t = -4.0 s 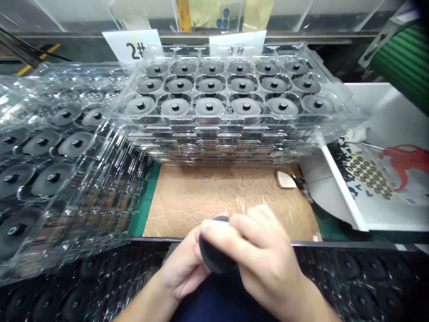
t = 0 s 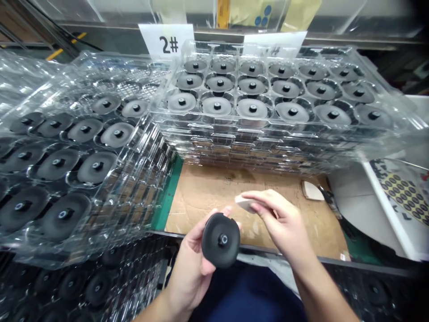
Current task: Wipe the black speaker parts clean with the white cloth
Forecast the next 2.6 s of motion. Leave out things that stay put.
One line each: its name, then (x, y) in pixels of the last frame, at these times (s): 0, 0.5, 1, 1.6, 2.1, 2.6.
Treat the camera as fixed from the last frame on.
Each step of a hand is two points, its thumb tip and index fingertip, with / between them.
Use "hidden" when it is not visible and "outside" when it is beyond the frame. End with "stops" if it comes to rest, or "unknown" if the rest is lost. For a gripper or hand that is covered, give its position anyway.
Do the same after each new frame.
black oval speaker part: (221, 241) (217, 233) (219, 242) (244, 267) (255, 250) (263, 248)
white triangular wiping pad: (245, 203) (231, 224) (226, 271) (233, 248) (260, 208) (259, 209)
left hand: (216, 263)/(219, 211) (211, 247)/(213, 209) (223, 267)/(223, 213) (254, 261)/(259, 248) (234, 235)/(269, 233) (266, 275)/(253, 217)
right hand: (249, 210)/(237, 205) (242, 233)/(230, 213) (245, 274)/(225, 260) (267, 253)/(244, 253) (273, 213)/(266, 201) (285, 253)/(280, 235)

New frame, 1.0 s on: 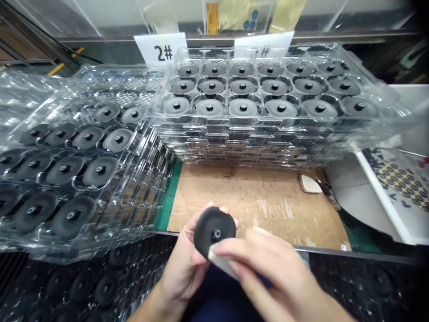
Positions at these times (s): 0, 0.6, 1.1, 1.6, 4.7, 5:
black oval speaker part: (215, 233) (242, 257) (252, 241) (259, 239) outside hidden
white triangular wiping pad: (223, 260) (230, 240) (259, 203) stops
left hand: (216, 252)/(217, 206) (249, 250)/(255, 238) (230, 226)/(264, 224) (263, 264)/(245, 207) outside/(69, 306) outside
right hand: (239, 259)/(219, 247) (260, 241)/(239, 242) (271, 207)/(264, 196) (282, 244)/(276, 227) unknown

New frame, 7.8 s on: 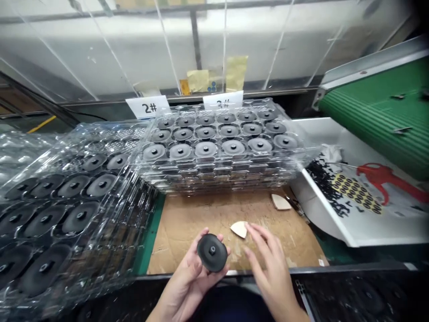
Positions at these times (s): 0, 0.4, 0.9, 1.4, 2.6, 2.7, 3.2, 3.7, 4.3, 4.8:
black oval speaker part: (212, 252) (191, 239) (195, 228) (192, 232) (205, 254) (206, 254) (204, 241) (201, 243) (195, 243) (200, 238)
white triangular wiping pad: (239, 229) (236, 221) (190, 227) (192, 240) (230, 238) (229, 237) (225, 246) (229, 236) (196, 266) (225, 243)
left hand: (201, 259)/(208, 231) (179, 241)/(188, 225) (187, 230)/(192, 214) (191, 236)/(191, 215) (185, 252)/(210, 235) (188, 253)/(212, 236) (193, 241)/(207, 234) (191, 241)/(204, 232) (199, 252)/(200, 223) (194, 253)/(198, 217)
right hand: (245, 254)/(244, 229) (233, 228)/(229, 219) (199, 228)/(190, 216) (191, 240)/(177, 232) (231, 243)/(228, 229) (228, 244)/(226, 228) (229, 247)/(222, 240) (226, 236)/(221, 228) (202, 252)/(189, 236) (225, 253)/(214, 240)

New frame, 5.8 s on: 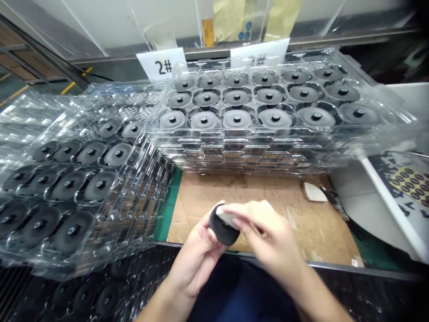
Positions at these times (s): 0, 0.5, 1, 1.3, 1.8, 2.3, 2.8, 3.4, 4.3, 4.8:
black oval speaker part: (225, 225) (223, 220) (221, 228) (225, 222) (217, 214) (229, 227) (228, 226) (229, 224) (229, 258) (235, 264)
white triangular wiping pad: (229, 216) (254, 207) (225, 250) (282, 228) (250, 236) (232, 232) (240, 233) (250, 222) (232, 226) (258, 222)
left hand: (214, 229)/(219, 204) (214, 219)/(221, 202) (218, 229)/(221, 203) (218, 222)/(220, 198) (207, 213)/(209, 196) (228, 234)/(220, 201) (215, 225)/(219, 197) (218, 226)/(223, 201) (231, 267)/(239, 235) (227, 275)/(243, 239)
right hand: (246, 223)/(231, 212) (251, 217)/(243, 203) (241, 247)/(224, 232) (283, 235)/(273, 218) (258, 231)/(250, 225) (238, 247)/(221, 232) (264, 253)/(247, 240) (258, 229)/(246, 212) (249, 228)/(228, 229) (257, 240)/(241, 226)

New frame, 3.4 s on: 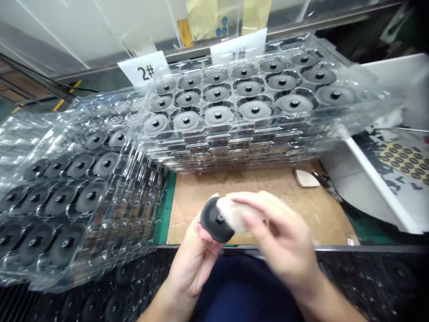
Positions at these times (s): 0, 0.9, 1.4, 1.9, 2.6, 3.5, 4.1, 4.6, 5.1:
black oval speaker part: (218, 219) (215, 251) (221, 256) (216, 255) (209, 221) (220, 238) (206, 253) (213, 255) (205, 243)
white triangular wiping pad: (234, 215) (218, 220) (243, 213) (239, 221) (234, 227) (223, 216) (231, 226) (219, 225) (200, 222)
left hand: (205, 222)/(212, 198) (215, 260)/(226, 229) (210, 267)/(230, 232) (206, 269)/(223, 229) (194, 222)/(207, 204) (215, 240)/(219, 212) (205, 253)/(218, 228) (215, 241)/(224, 223) (202, 241)/(212, 217)
right hand: (242, 220)/(229, 205) (234, 220)/(213, 223) (243, 231)/(227, 219) (216, 248)/(195, 254) (236, 218)/(229, 215) (237, 235)/(218, 227) (238, 222)/(230, 219) (214, 248)/(198, 249) (216, 246)/(196, 234)

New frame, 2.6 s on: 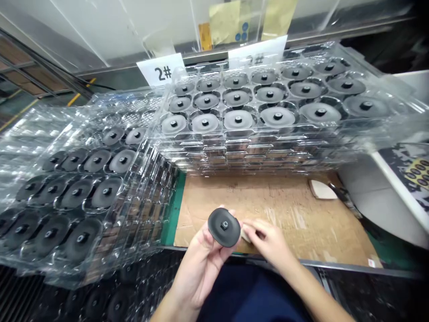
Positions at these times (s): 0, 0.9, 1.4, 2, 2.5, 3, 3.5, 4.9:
black oval speaker part: (224, 227) (240, 247) (227, 262) (232, 265) (224, 251) (227, 237) (224, 246) outside
white triangular wiping pad: (246, 234) (242, 224) (243, 233) (234, 231) (220, 229) (270, 232) (234, 267) (258, 215)
left hand: (210, 227)/(221, 208) (236, 250)/(237, 219) (227, 263)/(237, 237) (235, 251)/(242, 232) (222, 249)/(229, 223) (222, 245)/(223, 212) (228, 252)/(225, 218) outside/(267, 317)
right hand: (249, 225)/(241, 221) (261, 246)/(241, 236) (250, 229)/(242, 226) (239, 260)/(219, 258) (240, 257)/(218, 242) (271, 239)/(259, 218) (248, 264)/(229, 252) (269, 266)/(255, 252)

